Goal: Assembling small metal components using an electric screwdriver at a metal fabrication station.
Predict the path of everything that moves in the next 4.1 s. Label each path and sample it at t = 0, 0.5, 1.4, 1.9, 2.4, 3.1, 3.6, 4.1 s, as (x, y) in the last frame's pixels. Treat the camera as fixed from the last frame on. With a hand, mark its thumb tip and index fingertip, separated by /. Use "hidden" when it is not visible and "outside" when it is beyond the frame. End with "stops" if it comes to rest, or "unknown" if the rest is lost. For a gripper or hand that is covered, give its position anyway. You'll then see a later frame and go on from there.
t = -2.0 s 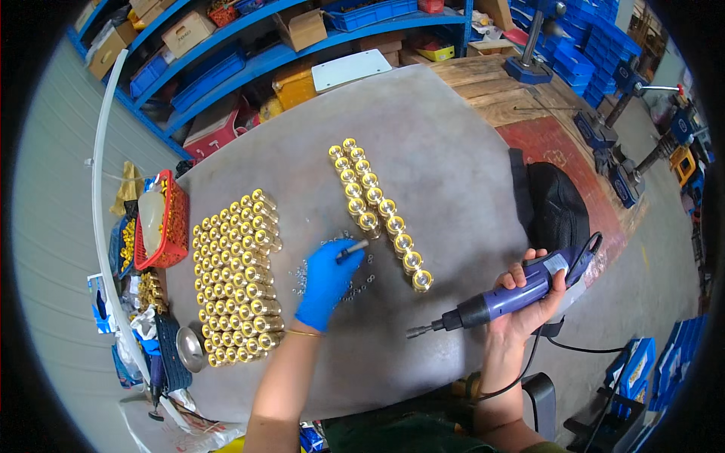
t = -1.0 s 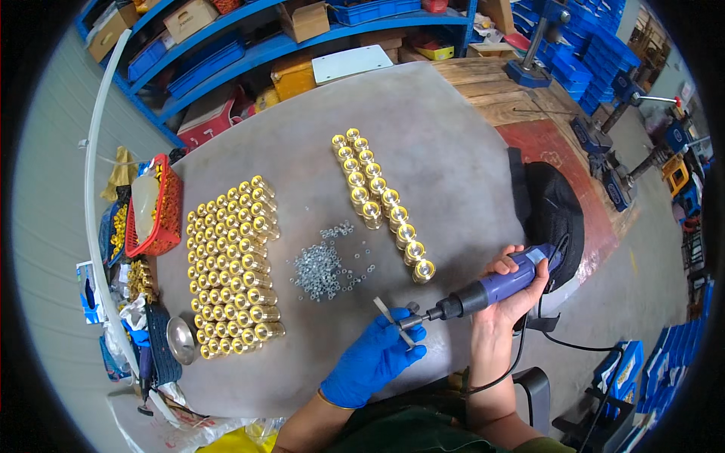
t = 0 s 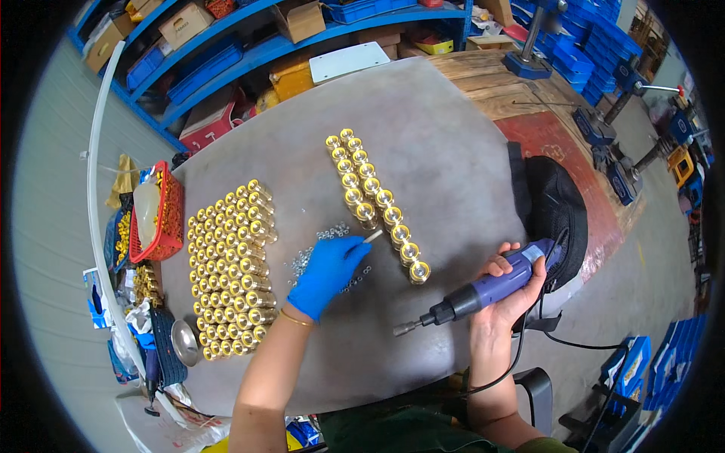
purple electric screwdriver: (492, 289) (486, 289) (483, 289) (484, 290) (477, 286) (475, 287) (487, 285) (496, 291)
metal T-handle socket wrench: (365, 241) (362, 235) (363, 231) (368, 237) (245, 213) (265, 224) (301, 330) (320, 336)
brass cylindrical fitting: (263, 230) (263, 230) (263, 230) (263, 230) (263, 230) (268, 239) (350, 330) (372, 335)
left hand: (367, 249)/(364, 243) (365, 245)/(360, 242) (365, 238)/(361, 241) (372, 246)/(362, 248) (254, 215)/(247, 218) (279, 239)/(269, 215) (324, 325)/(335, 321) (346, 331)/(356, 324)
right hand: (547, 259)/(520, 246) (538, 257)/(512, 246) (534, 258)/(508, 249) (535, 258)/(509, 249) (525, 253)/(500, 248) (523, 252)/(496, 245) (555, 253)/(526, 235) (560, 261)/(537, 242)

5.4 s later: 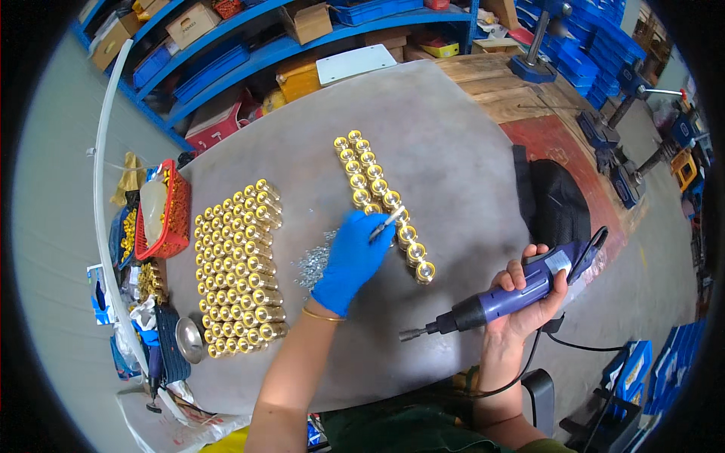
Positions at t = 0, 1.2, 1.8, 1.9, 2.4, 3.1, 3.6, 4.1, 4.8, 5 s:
purple electric screwdriver: (510, 296) (492, 285) (489, 284) (488, 283) (498, 290) (495, 291) (492, 293) stops
metal T-handle socket wrench: (385, 224) (367, 317) (371, 319) (377, 319) (343, 244) (349, 260) (330, 253) (323, 264) (349, 267) (347, 266)
left hand: (391, 232)/(386, 208) (378, 325)/(384, 316) (381, 327)/(389, 313) (384, 328)/(392, 312) (345, 253)/(345, 251) (348, 269)/(345, 263) (329, 259)/(334, 259) (323, 259)/(331, 259) (351, 275)/(346, 265) (349, 275)/(346, 269)
right hand: (565, 273)/(545, 248) (547, 256)/(523, 242) (541, 256)/(517, 244) (540, 257)/(515, 244) (551, 265)/(529, 249) (547, 264)/(523, 250) (543, 263)/(520, 250) stops

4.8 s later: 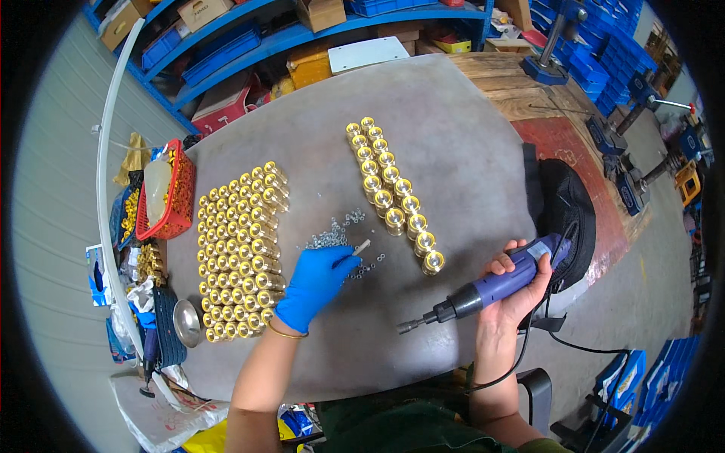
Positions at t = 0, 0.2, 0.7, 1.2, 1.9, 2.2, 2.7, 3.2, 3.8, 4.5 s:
purple electric screwdriver: (497, 283) (497, 282) (496, 281) (495, 281) (495, 282) (490, 282) (488, 280) (487, 277) (500, 277) (512, 285)
metal T-handle socket wrench: (355, 254) (353, 252) (365, 256) (364, 257) (364, 257) (362, 259) (261, 182) (281, 188) (311, 319) (329, 320)
brass cylindrical fitting: (275, 198) (275, 198) (275, 198) (275, 198) (275, 198) (275, 198) (275, 198) (280, 205) (361, 322) (380, 326)
left hand: (357, 262)/(352, 251) (355, 261)/(351, 255) (366, 266)/(360, 256) (362, 266)/(359, 256) (365, 264)/(357, 263) (362, 268)/(355, 261) (267, 184)/(259, 186) (287, 205)/(276, 180) (345, 323)/(349, 312) (354, 321)/(361, 318)
right hand: (549, 256)/(525, 243) (548, 254)/(525, 242) (546, 253)/(522, 242) (543, 252)/(521, 242) (542, 253)/(520, 244) (539, 253)/(517, 244) (536, 249)/(514, 241) (533, 246)/(511, 238) (565, 247)/(538, 228) (574, 260)/(550, 238)

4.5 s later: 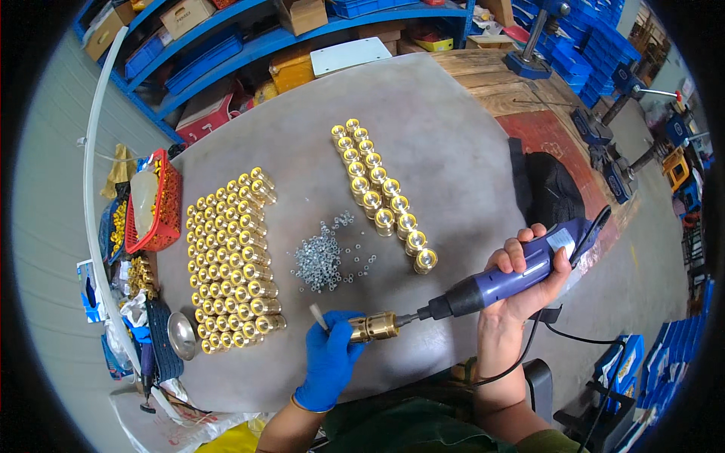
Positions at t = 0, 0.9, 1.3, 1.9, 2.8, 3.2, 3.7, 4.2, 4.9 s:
purple electric screwdriver: (506, 279) (514, 293) (469, 336) (514, 334) (503, 324) (535, 319) (522, 303) (509, 301) (496, 301)
metal T-handle socket wrench: (325, 324) (334, 347) (334, 349) (333, 347) (330, 344) (302, 280) (315, 292) (327, 295) (342, 320)
brass cylindrical fitting: (377, 327) (351, 345) (349, 350) (351, 349) (363, 349) (317, 298) (330, 304) (331, 315) (347, 334)
left hand: (350, 324)/(357, 320) (324, 336)/(351, 351) (320, 338)/(349, 350) (321, 336)/(352, 346) (363, 360)/(356, 344) (327, 291)/(312, 282) (333, 294)/(325, 302) (338, 305)/(326, 312) (352, 331)/(350, 330)
right hand: (566, 250)/(542, 230) (532, 339)/(496, 221) (454, 367)/(447, 265) (525, 366)/(489, 255) (616, 307)/(548, 246) (616, 314)/(573, 254) (604, 293)/(552, 242) (594, 289)/(535, 244) (585, 288)/(521, 247)

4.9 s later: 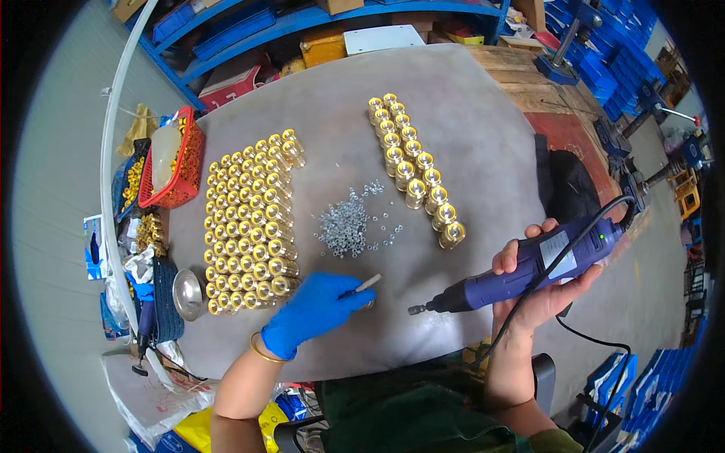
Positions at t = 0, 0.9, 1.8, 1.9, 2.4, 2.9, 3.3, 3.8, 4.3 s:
purple electric screwdriver: (528, 267) (531, 268) (482, 315) (411, 339) (405, 299) (405, 299) (405, 299) (405, 299) (410, 295)
metal T-handle socket wrench: (361, 288) (357, 276) (340, 268) (294, 268) (387, 298) (391, 424) (401, 337) (418, 271) (399, 265)
brass cylindrical fitting: (368, 300) (366, 302) (358, 308) (331, 303) (377, 316) (366, 393) (382, 351) (338, 333) (329, 287)
left hand: (371, 300)/(368, 299) (356, 277)/(366, 275) (362, 284)/(354, 265) (331, 282)/(326, 264) (381, 316)/(371, 279) (369, 421)/(364, 412) (377, 355)/(370, 341) (358, 351)/(362, 335) (346, 295)/(344, 276)
right hand: (604, 270)/(547, 224) (604, 270)/(545, 226) (497, 351)/(460, 277) (421, 370)/(420, 302) (400, 323)/(406, 324) (412, 402)/(383, 389) (402, 369)/(391, 366) (417, 281)/(412, 278) (402, 292)/(396, 263)

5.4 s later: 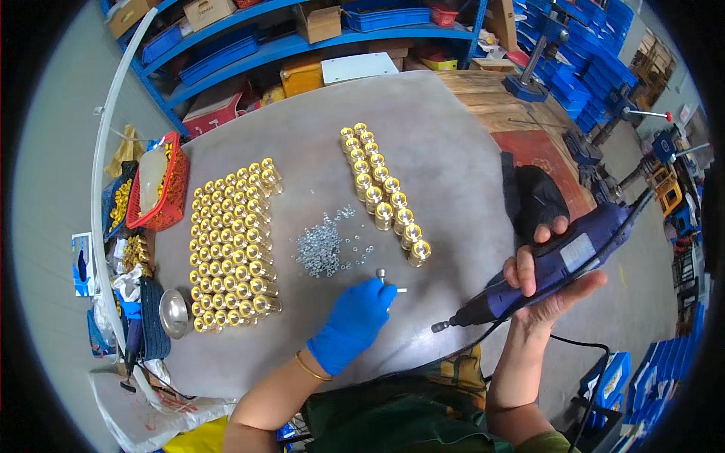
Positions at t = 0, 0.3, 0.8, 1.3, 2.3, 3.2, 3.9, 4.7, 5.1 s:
purple electric screwdriver: (542, 270) (542, 261) (553, 269) (555, 277) (555, 279) (558, 280) (556, 276) (518, 285) (515, 282)
metal T-handle socket wrench: (385, 285) (386, 287) (371, 266) (354, 249) (367, 255) (377, 293) (390, 305) (329, 330) (332, 330)
brass cylindrical fitting: (366, 304) (381, 304) (381, 304) (381, 304) (381, 304) (381, 304) (382, 311) (368, 338) (370, 335)
left hand: (384, 315)/(386, 295) (374, 293)/(381, 274) (358, 278)/(366, 269) (349, 261)/(353, 257) (365, 258)/(360, 253) (386, 304)/(381, 295) (386, 318)/(388, 294) (364, 348)/(362, 330) (365, 343)/(364, 329)
right hand: (602, 289)/(559, 222) (592, 279)/(532, 218) (561, 326)/(526, 244) (582, 327)/(565, 256) (580, 325)/(558, 256) (585, 315)/(560, 252) (613, 318)/(549, 236) (595, 291)/(560, 244) (594, 301)/(549, 251)

